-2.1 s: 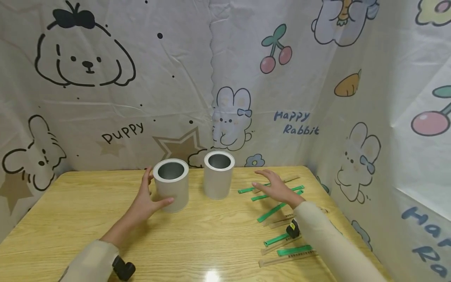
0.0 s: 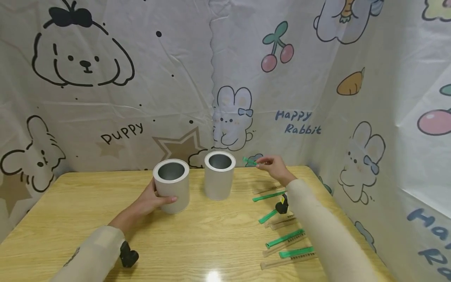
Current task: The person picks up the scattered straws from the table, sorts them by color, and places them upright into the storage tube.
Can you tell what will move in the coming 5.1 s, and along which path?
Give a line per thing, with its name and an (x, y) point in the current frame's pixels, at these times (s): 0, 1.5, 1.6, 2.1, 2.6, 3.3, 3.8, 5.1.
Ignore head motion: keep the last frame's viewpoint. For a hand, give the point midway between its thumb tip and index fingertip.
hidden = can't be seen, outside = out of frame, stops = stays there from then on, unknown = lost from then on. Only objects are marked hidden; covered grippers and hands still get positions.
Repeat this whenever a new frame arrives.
green wrapped straw: (254, 163) (173, 159) stops
green wrapped straw: (275, 195) (275, 195) (275, 195) (275, 195) (284, 196) (223, 130) (186, 167) (187, 165)
green wrapped straw: (275, 211) (275, 211) (275, 211) (275, 211) (275, 211) (275, 211) (275, 211) (285, 208)
right hand: (254, 164) (229, 159) (242, 165) (269, 191) (270, 193) (225, 127) (191, 163) (276, 209)

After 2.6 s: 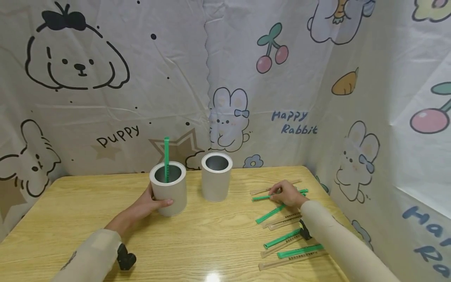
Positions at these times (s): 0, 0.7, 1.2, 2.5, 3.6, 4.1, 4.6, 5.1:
green wrapped straw: (279, 196) (217, 131) (183, 169) stops
green wrapped straw: (279, 208) (279, 208) (279, 208) (282, 208) (217, 138) (185, 166) stops
right hand: (268, 193) (221, 128) (187, 165) (274, 209) (214, 142) (192, 159) (247, 187) (279, 215)

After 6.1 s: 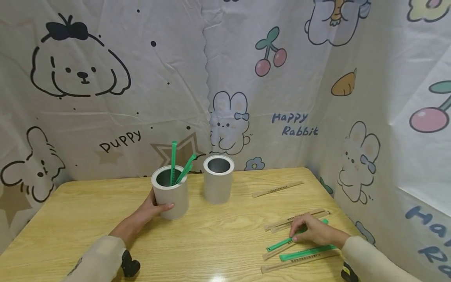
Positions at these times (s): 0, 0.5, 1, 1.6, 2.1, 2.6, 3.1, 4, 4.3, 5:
green wrapped straw: (297, 237) (284, 201) (242, 146) (179, 141) (184, 168) stops
green wrapped straw: (315, 251) (315, 251) (315, 251) (315, 251) (315, 251) (315, 251) (315, 251) (313, 254) (312, 252) (269, 179)
right hand: (289, 236) (279, 199) (241, 143) (181, 138) (205, 153) (239, 185) (273, 223) (306, 251) (305, 247) (268, 175)

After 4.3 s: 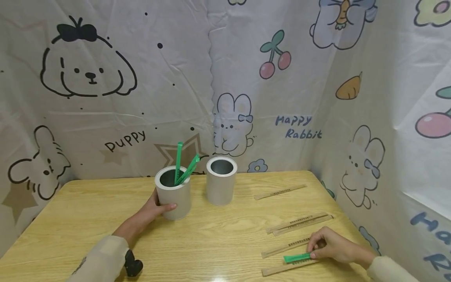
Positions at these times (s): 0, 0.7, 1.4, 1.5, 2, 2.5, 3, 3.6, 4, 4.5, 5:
green wrapped straw: (314, 255) (271, 180) (194, 144) (191, 146) (172, 173) stops
right hand: (307, 250) (271, 177) (196, 141) (193, 142) (188, 155) (203, 163) (218, 178) (240, 192) (247, 197) (251, 200) (258, 204)

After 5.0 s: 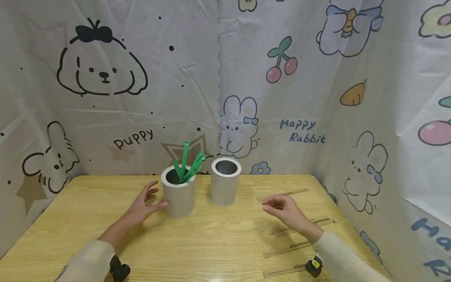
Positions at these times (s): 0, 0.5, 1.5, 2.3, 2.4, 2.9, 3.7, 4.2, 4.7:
left hand: (163, 190) (158, 192) (171, 206) (212, 202) (214, 199) (217, 186) stops
right hand: (262, 205) (267, 206) (281, 208) (278, 208) (277, 208) (274, 207) (276, 206) (283, 201) (279, 193)

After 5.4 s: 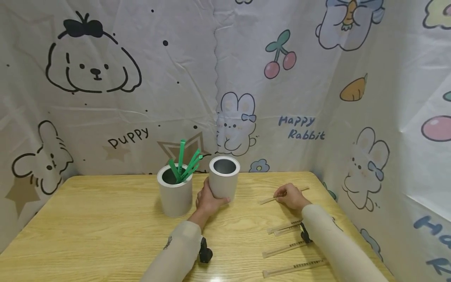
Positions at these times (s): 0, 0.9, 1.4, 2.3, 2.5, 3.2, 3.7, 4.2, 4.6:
brown paper-wrapped straw: (284, 196) (246, 142) (225, 155) stops
brown paper-wrapped straw: (296, 223) (296, 223) (296, 223) (300, 219) (290, 189) (243, 152) (233, 157) stops
brown paper-wrapped straw: (297, 227) (297, 227) (297, 227) (297, 227) (297, 227) (297, 227) (297, 227) (308, 227) (297, 196)
right hand: (273, 197) (249, 136) (277, 180) (290, 215) (282, 185) (242, 151) (271, 202) (291, 226) (281, 192)

